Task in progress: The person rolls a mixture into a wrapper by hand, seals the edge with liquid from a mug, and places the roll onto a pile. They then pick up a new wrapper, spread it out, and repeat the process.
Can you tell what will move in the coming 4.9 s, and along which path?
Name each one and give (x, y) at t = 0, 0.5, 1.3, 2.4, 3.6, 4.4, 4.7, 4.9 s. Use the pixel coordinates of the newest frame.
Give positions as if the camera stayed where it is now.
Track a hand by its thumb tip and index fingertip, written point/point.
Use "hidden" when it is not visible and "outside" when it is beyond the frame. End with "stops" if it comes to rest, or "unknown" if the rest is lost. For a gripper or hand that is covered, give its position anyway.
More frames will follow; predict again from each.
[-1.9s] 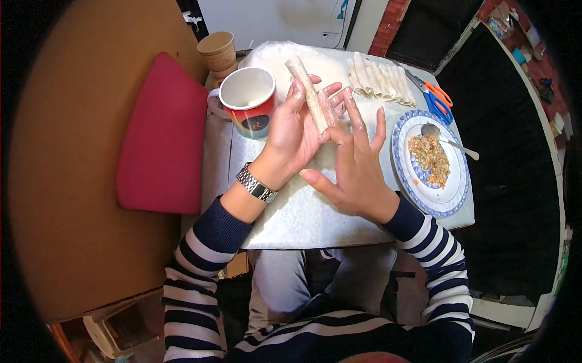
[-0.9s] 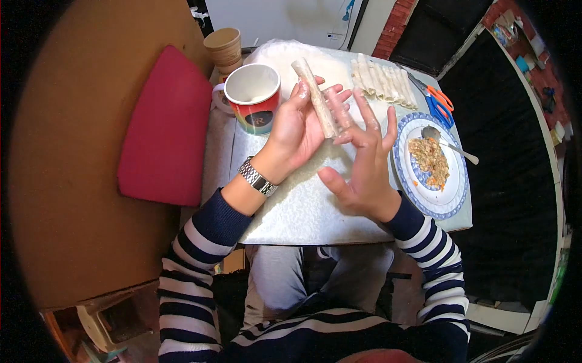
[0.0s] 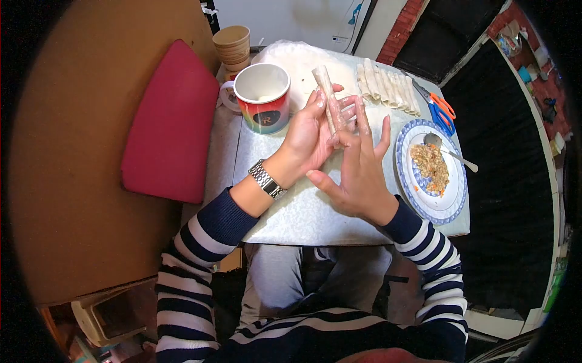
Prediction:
rolled spring roll: (330, 104) (328, 100) (325, 103) (315, 92) (330, 96) (353, 121) stops
left hand: (317, 90)/(339, 87) (314, 82)/(339, 79) (312, 86)/(335, 83) (298, 75)/(320, 69) (315, 75)/(341, 71) (343, 97)/(365, 90) (349, 103)/(363, 92) (350, 104)/(361, 94)
right hand: (310, 176)/(337, 136) (325, 168)/(357, 118) (308, 177)/(340, 114) (320, 170)/(354, 114) (329, 173)/(367, 108) (328, 167)/(363, 100) (340, 156)/(370, 94) (342, 153)/(373, 91)

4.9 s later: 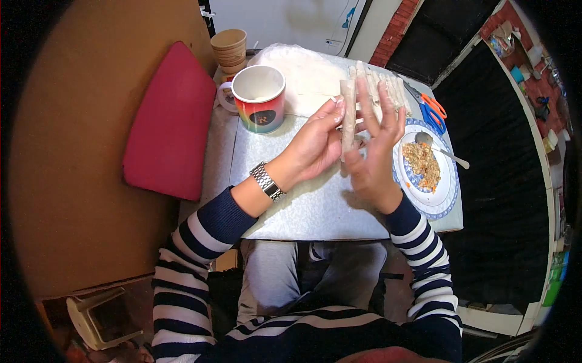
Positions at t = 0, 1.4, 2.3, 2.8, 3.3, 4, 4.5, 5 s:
rolled spring roll: (348, 120) (331, 109) (328, 110) (326, 107) (327, 106) (330, 112) (351, 95) (344, 103)
left hand: (342, 103)/(353, 94) (322, 85)/(331, 83) (319, 81)/(328, 72) (313, 73)/(321, 58) (317, 74)/(321, 56) (329, 81)/(325, 55) (318, 72)/(333, 69) (311, 86)/(349, 89)
right hand: (335, 148)/(364, 90) (335, 131)/(339, 114) (334, 137)/(327, 140) (345, 126)/(318, 136) (330, 140)/(313, 143) (332, 142)/(315, 148) (349, 128)/(357, 118) (359, 126)/(373, 107)

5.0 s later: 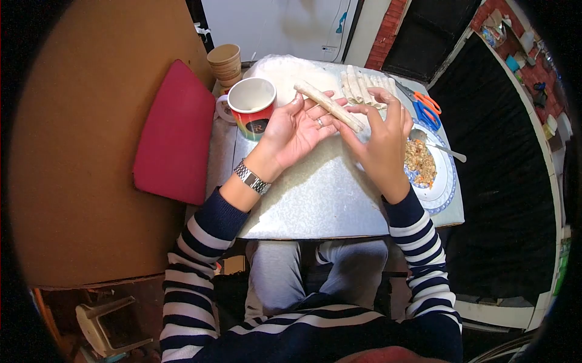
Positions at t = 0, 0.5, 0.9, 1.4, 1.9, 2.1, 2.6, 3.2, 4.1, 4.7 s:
rolled spring roll: (330, 106) (322, 109) (318, 109) (321, 109) (318, 109) (317, 108) (318, 106) (327, 111) hidden hidden
left hand: (299, 93)/(336, 93) (299, 93)/(328, 92) (298, 96)/(325, 97) (300, 96)/(322, 95) (298, 99)/(323, 100) (297, 98)/(321, 98) (297, 98)/(318, 96) (302, 103)/(328, 98) (311, 97)/(328, 98) (310, 101)/(328, 94)
right hand: (345, 126)/(357, 108) (324, 147)/(337, 100) (319, 151)/(330, 104) (320, 148)/(331, 101) (316, 154)/(324, 109) (318, 154)/(327, 109) (319, 151)/(326, 109) (241, 132)/(249, 110) (217, 137)/(244, 120) (237, 120)/(236, 102)

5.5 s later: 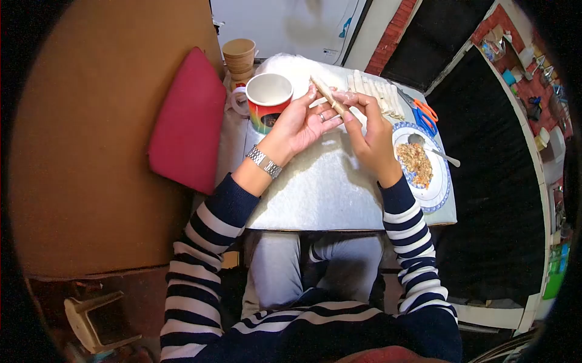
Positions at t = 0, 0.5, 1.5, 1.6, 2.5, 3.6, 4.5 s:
rolled spring roll: (331, 99) (342, 113) (339, 118) (338, 115) (327, 122) (330, 126) (334, 121)
left hand: (310, 86)/(334, 90) (321, 90)/(337, 93) (320, 94)/(337, 103) (318, 92)/(335, 101) (322, 99)/(342, 105) (326, 102)/(341, 111) (328, 101)/(329, 102)
right hand: (347, 116)/(349, 99) (359, 115)/(356, 99) (362, 131)/(350, 126) (366, 127)/(355, 121) (356, 119)/(343, 108) (342, 146)/(340, 135) (343, 121)/(351, 101)

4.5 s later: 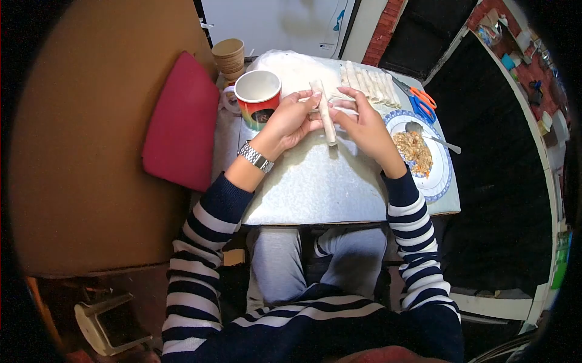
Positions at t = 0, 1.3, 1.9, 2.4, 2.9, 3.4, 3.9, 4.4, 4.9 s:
rolled spring roll: (325, 113) (327, 113) (327, 109) (328, 105) (326, 104) (329, 109) (331, 114) (329, 114) (365, 59)
left hand: (317, 93)/(319, 94) (324, 92)/(310, 89) (320, 88)/(310, 84) (320, 87)/(310, 80) (325, 85)/(307, 71) (325, 83)/(318, 79) (333, 92)/(320, 83) (326, 89)/(311, 73) (323, 94)/(315, 70)
right hand: (333, 112)/(341, 91) (339, 119)/(340, 113) (361, 100)/(349, 105) (357, 95)/(351, 93) (333, 126)/(331, 135) (341, 145)/(335, 141) (338, 124)/(335, 113) (331, 115)/(329, 108) (365, 55)/(369, 59)

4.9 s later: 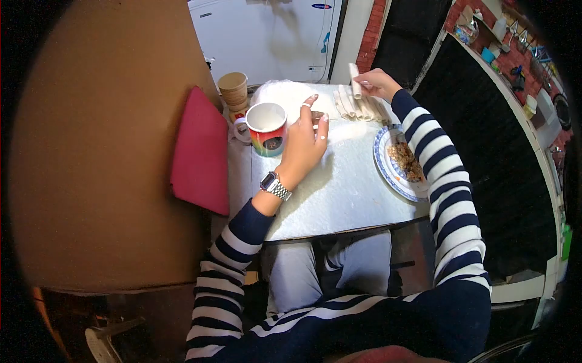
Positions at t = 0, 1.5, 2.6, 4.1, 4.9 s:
rolled spring roll: (355, 82) (362, 103) hidden hidden hidden
left hand: (324, 120)/(315, 99) (324, 125)/(316, 98) (328, 125)/(325, 116) (260, 85)/(246, 73) (273, 90)/(261, 75)
right hand: (354, 78)/(358, 81) (352, 100)/(355, 100) (371, 26)/(345, 42) (322, 116)/(320, 114) (319, 117)/(319, 112)

